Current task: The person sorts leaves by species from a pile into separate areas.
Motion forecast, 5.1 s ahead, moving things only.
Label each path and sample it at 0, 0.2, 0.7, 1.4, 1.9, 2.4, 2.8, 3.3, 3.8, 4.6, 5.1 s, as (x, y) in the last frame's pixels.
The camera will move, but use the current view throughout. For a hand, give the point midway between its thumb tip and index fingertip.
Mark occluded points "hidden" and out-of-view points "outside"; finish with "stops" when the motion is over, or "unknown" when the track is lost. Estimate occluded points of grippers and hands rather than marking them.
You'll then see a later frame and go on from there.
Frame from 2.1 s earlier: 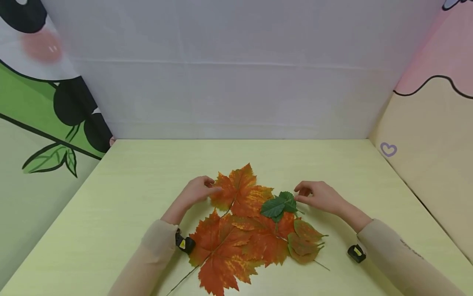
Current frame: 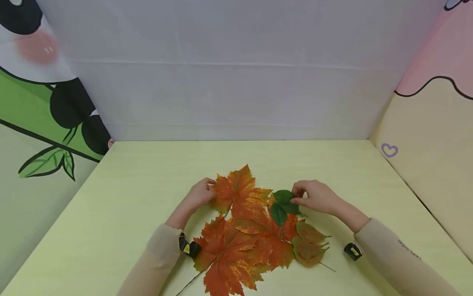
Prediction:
small green leaf: (284, 197) (293, 188) (308, 178) (320, 170) (328, 165) (335, 162) (341, 158) (349, 155) stops
left hand: (210, 188) (213, 187) (210, 186) (210, 189) (212, 190) (205, 198) stops
right hand: (285, 200) (294, 192) (308, 182) (318, 173) (326, 168) (332, 165) (338, 161) (346, 160) (350, 160) stops

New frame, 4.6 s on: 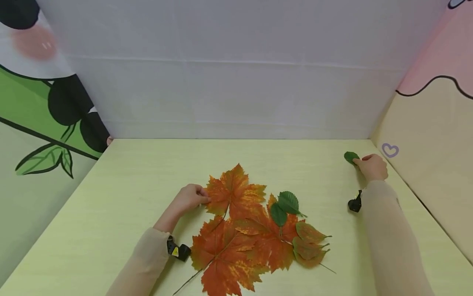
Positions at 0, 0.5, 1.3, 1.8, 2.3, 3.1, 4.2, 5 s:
small green leaf: (288, 201) (288, 201) (288, 201) (288, 201) (288, 201) (288, 194) (315, 168) (331, 160)
right hand: (351, 160) (350, 160) (320, 165) (298, 182) (289, 196) (289, 202) (313, 170) (329, 163)

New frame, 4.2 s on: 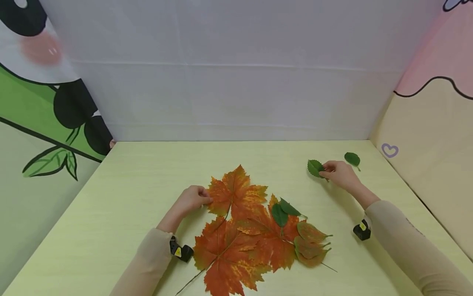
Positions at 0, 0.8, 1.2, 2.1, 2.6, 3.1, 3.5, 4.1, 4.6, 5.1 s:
small green leaf: (316, 169) (331, 160) (337, 157) stops
right hand: (313, 170) (329, 163) (337, 161) (337, 163) (338, 164) (325, 164) (311, 176) (288, 204) (286, 213) (287, 211)

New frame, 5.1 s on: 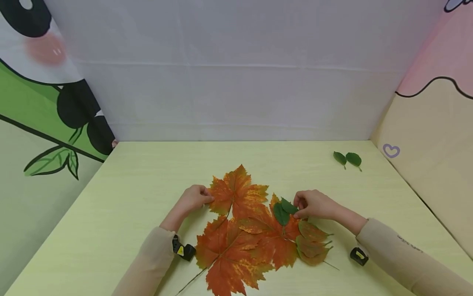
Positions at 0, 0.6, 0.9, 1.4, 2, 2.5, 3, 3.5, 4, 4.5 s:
folded small green leaf: (290, 206) (291, 203) (292, 198) (295, 196) (289, 197) (289, 190) (294, 181) (307, 170) (312, 167) (324, 157)
right hand: (288, 211) (290, 209) (290, 202) (293, 195) (290, 194) (292, 189) (300, 180) (310, 171) (316, 168) (326, 164)

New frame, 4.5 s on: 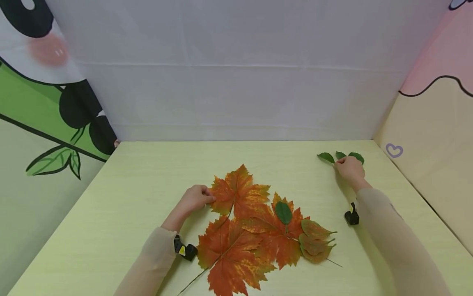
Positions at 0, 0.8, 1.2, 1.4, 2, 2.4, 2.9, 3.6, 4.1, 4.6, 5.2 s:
small green leaf: (284, 212) (284, 212) (284, 212) (284, 212) (284, 212) (284, 212) (282, 212) (286, 210) (290, 207) (289, 207) (293, 193)
right hand: (328, 163) (327, 165) (328, 167) (319, 170) (293, 190) (285, 204) (283, 207) (283, 204) (284, 204) (284, 201) (287, 188)

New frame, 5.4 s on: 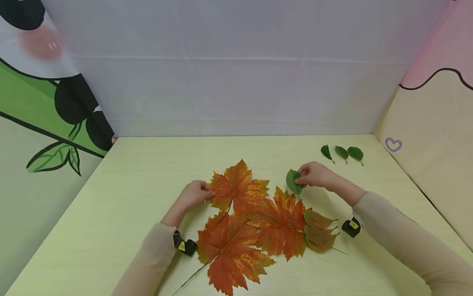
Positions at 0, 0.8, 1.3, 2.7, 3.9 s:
small green leaf: (294, 182) (305, 160) (308, 155) (315, 154) (314, 154)
right hand: (287, 180) (301, 159) (304, 153) (312, 152) (311, 186)

